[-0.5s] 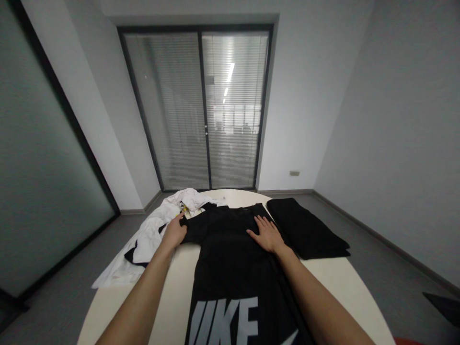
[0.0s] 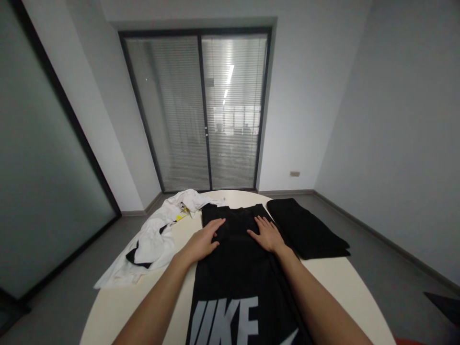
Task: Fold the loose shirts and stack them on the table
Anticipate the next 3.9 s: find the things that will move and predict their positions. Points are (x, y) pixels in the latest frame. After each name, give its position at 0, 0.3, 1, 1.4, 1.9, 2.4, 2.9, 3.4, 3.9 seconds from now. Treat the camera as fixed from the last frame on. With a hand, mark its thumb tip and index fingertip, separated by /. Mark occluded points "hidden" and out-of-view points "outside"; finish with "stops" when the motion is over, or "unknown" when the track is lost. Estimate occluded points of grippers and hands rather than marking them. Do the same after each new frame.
left hand: (216, 244)/(225, 220) (202, 245)/(210, 239) (195, 251)/(205, 250) (195, 252)/(206, 250) (197, 251)/(210, 245) (196, 250)/(208, 239) (203, 246)/(208, 242) (200, 248)/(205, 237) (205, 249)/(207, 240)

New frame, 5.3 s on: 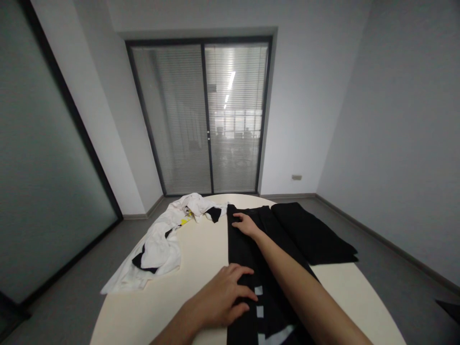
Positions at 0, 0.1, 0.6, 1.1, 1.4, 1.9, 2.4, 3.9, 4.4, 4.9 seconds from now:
left hand: (245, 308)/(260, 304) (249, 312)/(264, 307) (265, 309)/(276, 287) (243, 317)/(259, 295) (245, 301)/(249, 305) (256, 316)/(263, 316) (261, 325)/(278, 306) (265, 330)/(280, 296) (265, 337)/(275, 296) outside/(280, 302)
right hand: (234, 225)/(232, 216) (234, 227)/(232, 219) (243, 227)/(240, 218) (252, 237)/(252, 230) (252, 236)/(251, 229) (255, 235)/(252, 234) (268, 237)/(256, 229) (255, 236)/(257, 228) (251, 244)/(256, 231) (252, 234)/(255, 236)

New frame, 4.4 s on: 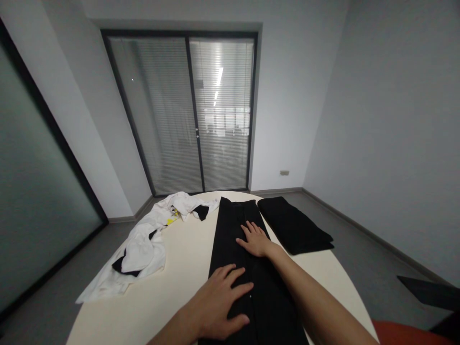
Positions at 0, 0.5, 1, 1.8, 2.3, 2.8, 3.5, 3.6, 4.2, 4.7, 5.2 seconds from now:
black Nike T-shirt: (249, 264) (245, 268) (243, 262) (243, 260) (242, 261) (243, 261) (242, 254) stops
left hand: (245, 327)/(256, 286) (248, 336)/(261, 292) (235, 293)/(246, 271) (223, 290)/(235, 261) (225, 292)/(236, 263) (233, 306)/(239, 266) (229, 290)/(236, 267) (231, 283)/(236, 264) (234, 287)/(237, 275) outside (250, 298)/(253, 298)
right hand: (236, 239)/(242, 225) (237, 229)/(241, 231) (224, 210)/(227, 204) (226, 206)/(226, 202) (233, 210)/(234, 206) (241, 219)/(243, 218) (241, 219)/(241, 214) (245, 221)/(244, 220) (249, 242)/(249, 235) (251, 260)/(248, 254) (266, 293)/(250, 288)

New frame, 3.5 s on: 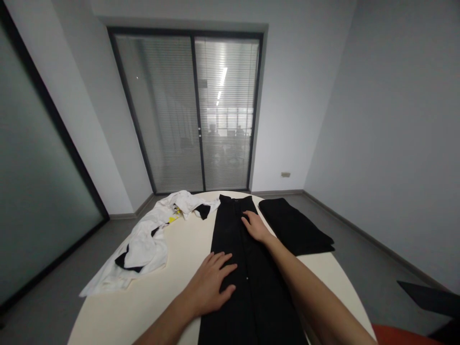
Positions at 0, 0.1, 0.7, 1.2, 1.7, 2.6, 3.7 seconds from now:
black Nike T-shirt: (243, 254) (243, 253) (244, 252) (245, 252) (243, 252) (245, 243) (247, 256)
left hand: (230, 290)/(237, 267) (232, 283)/(237, 264) (235, 286)/(238, 275) outside (251, 298)/(253, 298) (229, 263)/(228, 248) (225, 287)/(226, 246)
right hand: (243, 219)/(243, 214) (246, 222)/(245, 220) (250, 243)/(251, 235) (252, 260)/(249, 254) (267, 293)/(251, 288) (253, 254)/(248, 251) (254, 258)/(245, 254)

